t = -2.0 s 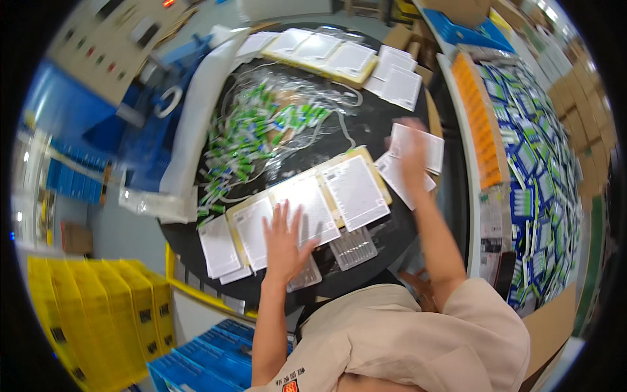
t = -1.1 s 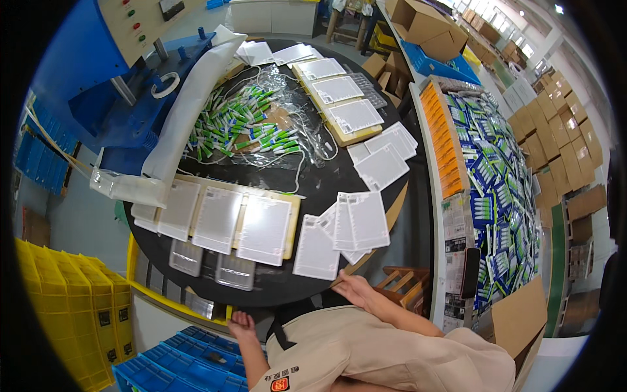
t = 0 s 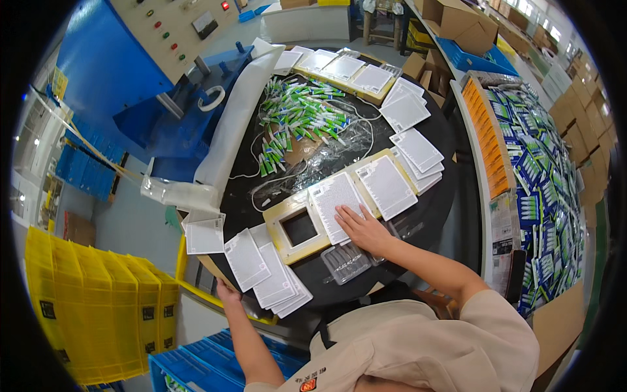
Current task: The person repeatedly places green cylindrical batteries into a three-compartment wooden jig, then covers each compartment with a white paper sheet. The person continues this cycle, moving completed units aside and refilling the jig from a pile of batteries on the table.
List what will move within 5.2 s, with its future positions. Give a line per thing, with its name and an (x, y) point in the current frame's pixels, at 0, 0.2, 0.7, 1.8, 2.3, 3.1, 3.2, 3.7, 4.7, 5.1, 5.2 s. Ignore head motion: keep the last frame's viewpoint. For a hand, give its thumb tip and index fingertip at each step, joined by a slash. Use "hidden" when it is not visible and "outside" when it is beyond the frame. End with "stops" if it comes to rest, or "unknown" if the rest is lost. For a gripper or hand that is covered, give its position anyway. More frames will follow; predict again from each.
white-backed blister pack: (338, 207) (345, 207) (377, 191) hidden hidden hidden hidden hidden hidden hidden hidden
white-backed blister pack: (333, 204) (338, 209) (372, 190) hidden hidden hidden hidden hidden hidden hidden hidden
white-backed blister pack: (386, 186) (386, 186) (372, 186) hidden hidden hidden hidden hidden hidden hidden hidden
clear plastic blister tray: (346, 262) (346, 262) (346, 262) (327, 262) (335, 259) (290, 225) stops
clear plastic blister tray: hidden (366, 252) (366, 252) (366, 252) (366, 252) (369, 245) (368, 244) (335, 206) stops
clear plastic blister tray: hidden hidden hidden hidden hidden hidden hidden (371, 249) (371, 244) (378, 186) (379, 187)
white printed backing card: (246, 260) (246, 260) (246, 260) (246, 260) (246, 260) (246, 260) (246, 260) (246, 260) (260, 267) (253, 252) (250, 249)
left hand: (217, 276)/(225, 267) (208, 270)/(216, 263) (310, 289)/(300, 280) (336, 287)/(331, 286) (333, 284)/(333, 283) (297, 243)/(294, 239) (299, 242)/(297, 239) (327, 257)/(320, 249) (291, 302)/(274, 281) (288, 291)/(267, 270) (290, 290)/(268, 270)
right hand: (354, 233)/(342, 215) (365, 229)/(354, 211) (393, 214)/(382, 198) (427, 225)/(431, 225) (439, 219)/(442, 213) (384, 260)/(383, 256) (385, 257)/(383, 253) (353, 227)/(347, 220) (384, 256)/(381, 252) (384, 209)/(383, 199) (383, 212)/(382, 196)

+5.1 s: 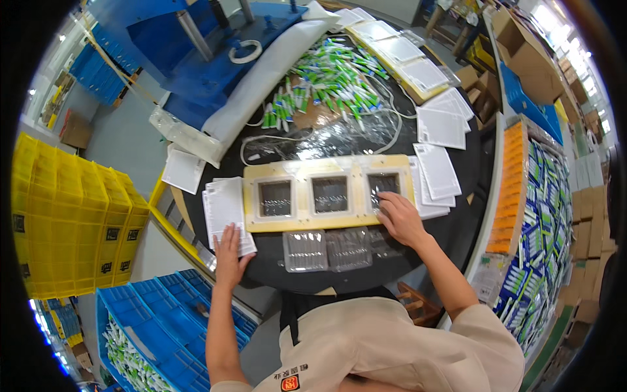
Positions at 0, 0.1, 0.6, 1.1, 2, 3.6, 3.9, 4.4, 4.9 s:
green and white tube: hidden hidden hidden hidden (302, 181) (267, 194) (265, 195) stops
green and white tube: hidden hidden hidden hidden (254, 130) (271, 192) (266, 194) stops
green and white tube: hidden hidden hidden hidden (296, 133) (278, 192) (273, 194) stops
green and white tube: hidden hidden hidden hidden (271, 130) (271, 130) (271, 130) (273, 134) (284, 193)
green and white tube: hidden hidden hidden hidden hidden hidden hidden (302, 168) (294, 194)
left hand: (251, 257)/(237, 230) (253, 257)/(238, 230) (260, 132)/(256, 127) (274, 126)/(265, 124) (258, 143)/(261, 132) (279, 225)/(276, 203) (267, 195)/(266, 173) (266, 142)/(269, 134) (290, 210)/(283, 196)
right hand: (380, 215)/(383, 204) (378, 217)/(383, 200) (391, 220)/(388, 204) (351, 158)/(353, 149) (299, 189)/(300, 182) (283, 210)/(282, 198) (292, 162)/(293, 161) (317, 181)/(312, 170) (301, 221)/(297, 207)

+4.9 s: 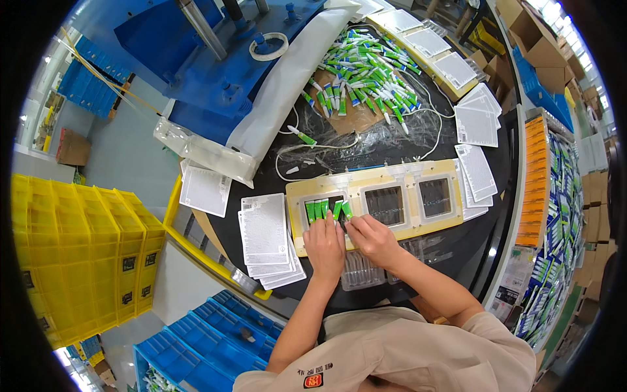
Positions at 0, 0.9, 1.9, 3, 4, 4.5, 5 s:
green and white tube: (303, 136) (300, 127) (375, 208) (368, 209) (364, 201) (370, 205) (370, 205)
green and white tube: hidden hidden hidden (354, 169) (374, 198) (379, 206) (379, 206)
green and white tube: hidden hidden hidden hidden hidden (417, 151) (388, 201)
left hand: (340, 225)/(330, 211) (340, 241)/(331, 214) (341, 245)/(338, 224) (354, 167)/(357, 156) (369, 224)/(375, 211) (349, 108)/(357, 99) (352, 204)/(358, 188)
right hand: (354, 237)/(350, 224) (298, 131)/(307, 127) (374, 223)/(369, 211) (397, 220)/(393, 206) (384, 200)/(388, 194) (416, 163)/(418, 150) (382, 211)/(385, 202)

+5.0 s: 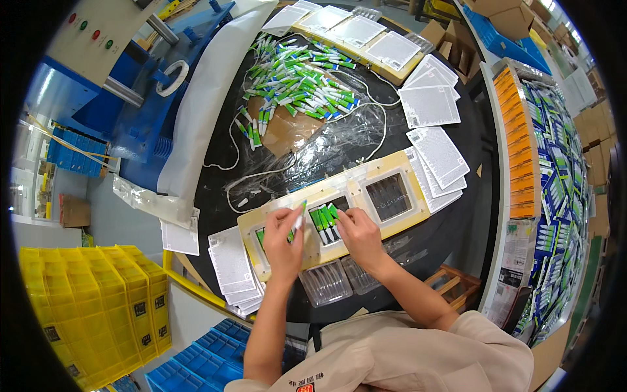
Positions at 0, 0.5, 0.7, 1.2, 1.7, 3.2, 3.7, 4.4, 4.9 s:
green and white tube: (296, 221) (336, 211) (348, 216) (347, 211) (351, 210) (349, 215) stops
green and white tube: hidden hidden hidden hidden hidden (338, 190) (370, 199) (368, 192) (375, 202)
green and white tube: hidden hidden hidden hidden hidden (384, 175) (406, 189) (376, 192) (382, 199)
left hand: (300, 224)/(299, 208) (348, 232)/(355, 214) (343, 239)/(339, 217) (347, 248)/(338, 217) (350, 250)/(345, 220) (321, 180)/(324, 175) (371, 226)/(382, 215) (373, 228)/(373, 207) (331, 180)/(329, 165)
right hand: (339, 222)/(339, 213) (361, 135)/(358, 129) (354, 150)/(349, 141) (359, 225)/(358, 213) (362, 233)/(354, 218) (387, 181)/(381, 179) (397, 193)/(394, 188) (379, 203)/(380, 197) (365, 156)/(368, 153)

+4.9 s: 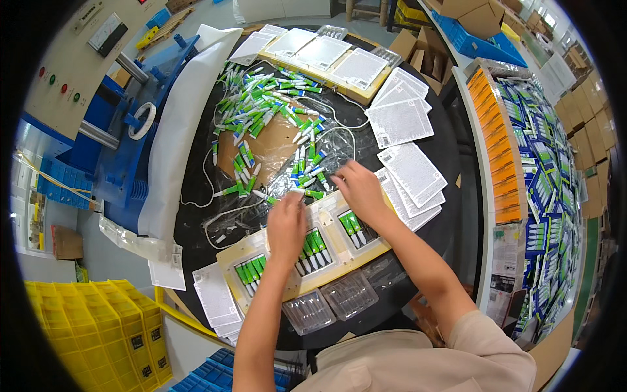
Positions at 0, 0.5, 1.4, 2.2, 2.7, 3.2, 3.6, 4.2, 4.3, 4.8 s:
green and white tube: (310, 193) (324, 202) (360, 218) (363, 223) stops
green and white tube: hidden (369, 204) (369, 213) (369, 221) stops
green and white tube: hidden hidden hidden hidden (342, 171) (373, 169) (371, 210) (375, 214) stops
left hand: (304, 210)/(300, 196) (315, 218)/(310, 214) (367, 230)/(364, 228) (376, 259)/(369, 239) (363, 278)/(361, 268) (251, 301)/(248, 293) (227, 309)/(225, 303) (241, 312)/(210, 293) (247, 317)/(213, 295) (242, 315)/(229, 304)
right hand: (336, 183)/(340, 180) (376, 211)/(374, 199) (377, 228)/(375, 217) (314, 171)/(313, 167) (366, 171)/(364, 166) (380, 182)/(381, 172) (372, 217)/(374, 207) (428, 193)/(412, 174) (426, 195)/(412, 178) (429, 198)/(421, 190)

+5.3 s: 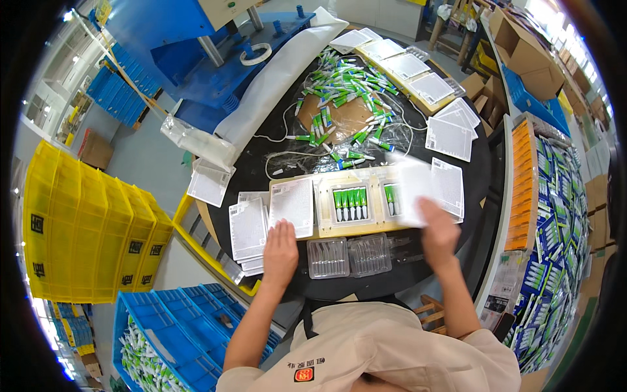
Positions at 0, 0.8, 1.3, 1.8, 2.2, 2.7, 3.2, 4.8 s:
white printed backing card: (413, 188) (351, 210) (352, 201) (351, 207) stops
white printed backing card: (448, 188) (448, 188) (450, 187) (443, 180) (400, 200) (396, 203) (396, 203) (256, 195)
left hand: (289, 242)/(287, 224) (297, 252)/(297, 234) (341, 251)/(331, 213) (347, 243)/(354, 224) (363, 235)/(359, 203) (371, 219)/(360, 185) (363, 214)/(354, 184) (254, 289)/(268, 284)
right hand: (424, 220)/(421, 204) (355, 247)/(346, 224) (432, 207)/(426, 181) (445, 204)/(444, 188) (418, 230)/(416, 213) (407, 235)/(407, 216) (384, 224)/(386, 198) (444, 220)/(439, 199)

